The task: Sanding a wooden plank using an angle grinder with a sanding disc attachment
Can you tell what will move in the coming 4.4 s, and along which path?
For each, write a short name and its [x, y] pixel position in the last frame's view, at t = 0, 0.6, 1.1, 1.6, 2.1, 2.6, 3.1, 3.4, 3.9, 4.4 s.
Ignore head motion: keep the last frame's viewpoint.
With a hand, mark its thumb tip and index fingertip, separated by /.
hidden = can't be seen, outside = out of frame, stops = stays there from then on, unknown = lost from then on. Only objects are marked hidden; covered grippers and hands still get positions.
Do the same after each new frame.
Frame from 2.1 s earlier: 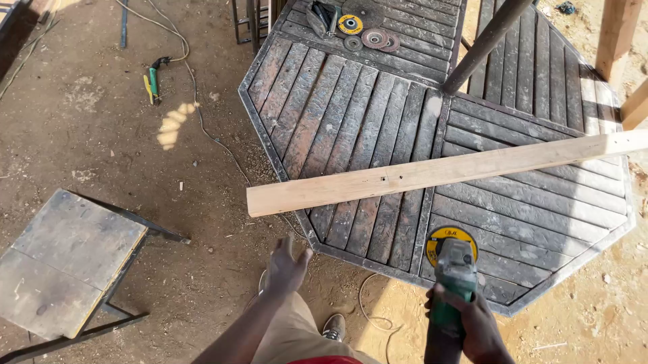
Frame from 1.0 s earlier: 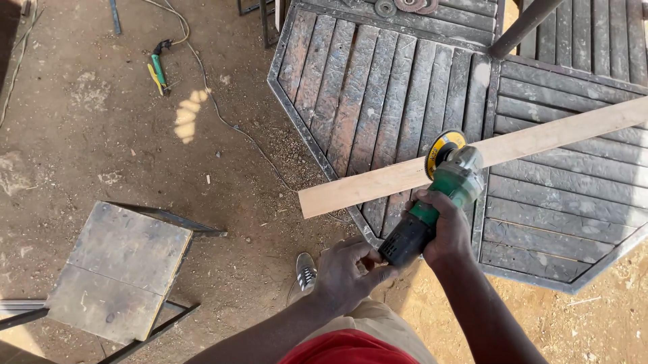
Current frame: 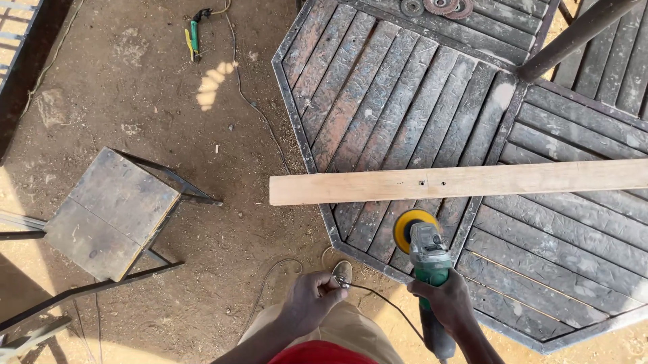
green angle grinder with yellow disc: [430, 271] [411, 250] [423, 273] [385, 244] [332, 227] [366, 229] [318, 214] [323, 209] [314, 206] [373, 224]
long pale wooden plank: [501, 180] [501, 180] [501, 180] [488, 177] [483, 171] [493, 169] [487, 170] [488, 172] [489, 170] [495, 169]
left hand: [345, 293]/[338, 298] [242, 262]/[249, 264] [227, 217]/[234, 222] [272, 191]/[271, 174] [257, 174]/[267, 163] [243, 158]/[261, 161] [240, 155]/[258, 171] [241, 156]/[258, 171] [238, 152]/[258, 168] [243, 156]/[256, 162]
right hand: [410, 289]/[420, 284] [392, 267]/[409, 256] [405, 295]/[418, 272] [365, 251]/[383, 244] [316, 237]/[338, 221] [345, 231]/[364, 231] [295, 223]/[322, 213] [299, 218]/[331, 209] [292, 216]/[324, 208] [354, 227]/[371, 229]

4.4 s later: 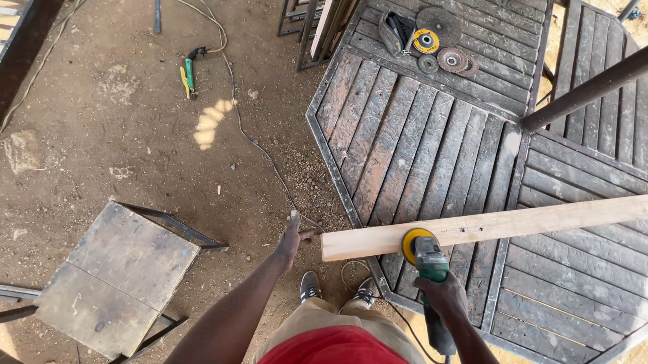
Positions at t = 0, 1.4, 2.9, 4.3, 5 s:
green angle grinder with yellow disc: [432, 278] [447, 293] [479, 255] [421, 270] [440, 273]
long pale wooden plank: [535, 220] [541, 220] [552, 216] [554, 217] [557, 217]
left hand: [293, 216]/[296, 216] [296, 213]/[295, 212] [319, 263]/[314, 238] [320, 265]/[311, 236] [317, 265]/[310, 242]
right hand: [416, 283]/[427, 282] [431, 299]/[447, 289] [463, 265]/[474, 258] [417, 284]/[424, 264] [431, 287]/[443, 273]

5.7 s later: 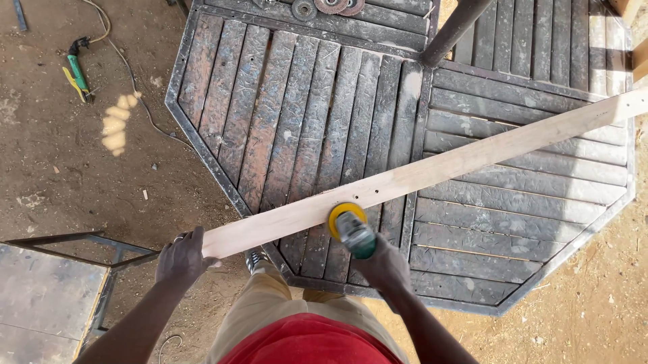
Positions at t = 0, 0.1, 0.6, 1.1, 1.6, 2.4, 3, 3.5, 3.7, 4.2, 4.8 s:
green angle grinder with yellow disc: [361, 244] [329, 258] [437, 223] [450, 205] [379, 213] [422, 208] [400, 222] [480, 194] [420, 202] [474, 185] [471, 190]
right hand: [344, 263]/[367, 246] [324, 273]/[337, 258] [421, 231]/[433, 227] [433, 214]/[442, 214] [376, 233]/[384, 212] [413, 224]/[422, 213] [393, 242]/[402, 222] [462, 201]/[469, 198] [416, 223]/[419, 202] [457, 195]/[463, 189] [452, 196]/[462, 197]

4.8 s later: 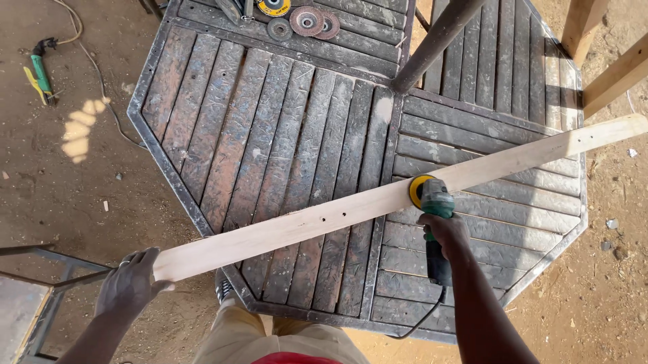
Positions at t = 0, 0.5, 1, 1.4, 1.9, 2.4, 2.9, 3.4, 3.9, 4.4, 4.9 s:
green angle grinder with yellow disc: [436, 217] [260, 261] [347, 244] [191, 284] [200, 276] [197, 281] [214, 291] [286, 291] [250, 289] [386, 277] [366, 331]
long pale wooden plank: [413, 192] [404, 194] [364, 202] [358, 207] [363, 204] [365, 203] [353, 203] [354, 200] [387, 195] [405, 193] [354, 206]
left hand: [172, 287]/[158, 253] [166, 289]/[157, 261] [149, 268]/[149, 252] [101, 243]/[159, 244] [112, 239]/[168, 245] [119, 235]/[170, 244] [104, 236]/[159, 242] [98, 233]/[154, 242] [162, 233]/[174, 246] [161, 248]/[170, 254] [18, 275]/[19, 294]
right hand: [418, 222]/[427, 224] [246, 289]/[272, 257] [326, 255]/[349, 243] [175, 316]/[206, 280] [179, 306]/[213, 276] [178, 312]/[211, 281] [205, 319]/[223, 285] [270, 310]/[291, 286] [231, 312]/[258, 291] [364, 276]/[383, 275] [342, 333]/[358, 334]

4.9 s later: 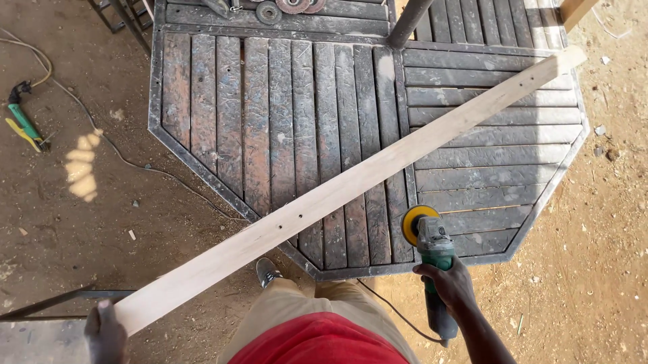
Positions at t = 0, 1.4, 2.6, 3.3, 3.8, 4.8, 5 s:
green angle grinder with yellow disc: [436, 263] [343, 234] [435, 175] [447, 192] [354, 236] [425, 176] [445, 169]
long pale wooden plank: [383, 165] [343, 196] [341, 200] [342, 198] [341, 198] [336, 201] [338, 201]
left hand: [105, 303]/[113, 318] [257, 273]/[239, 233] stops
right hand: [416, 270]/[428, 268] [342, 258]/[353, 230] [424, 186]/[434, 185] [436, 204]/[448, 198] [356, 252]/[362, 233] [414, 187]/[425, 184] [428, 178]/[439, 177]

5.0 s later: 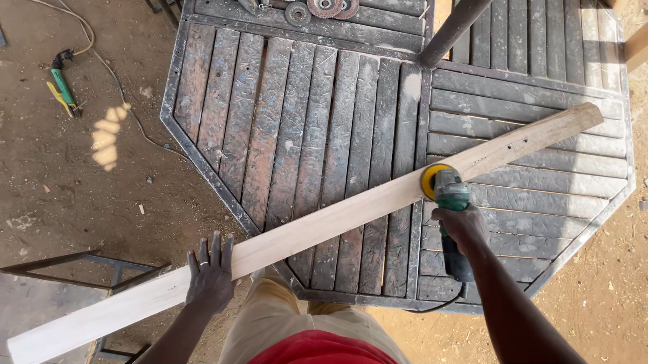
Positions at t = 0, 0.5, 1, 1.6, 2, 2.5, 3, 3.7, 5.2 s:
green angle grinder with yellow disc: [452, 210] [365, 228] [321, 247] [432, 225] [294, 281] [366, 279] [222, 299] [198, 295] [444, 317]
long pale wooden plank: [336, 219] [326, 222] [314, 230] [316, 226] [315, 228] [308, 230] [300, 234] [307, 233] [321, 222]
left hand: [239, 280]/[229, 236] [224, 289]/[203, 241] [187, 307]/[160, 269] [192, 304]/[160, 265] [195, 305]/[161, 265] [185, 304]/[160, 263] [128, 335]/[79, 301] [83, 346]/[8, 340] [322, 245]/[320, 204]
right hand: [432, 216]/[445, 217] [353, 249]/[371, 233] [315, 272]/[334, 249] [415, 237]/[425, 233] [284, 302]/[303, 278] [346, 290]/[371, 276] [213, 327]/[241, 294] [191, 327]/[218, 292] [425, 322]/[438, 325]

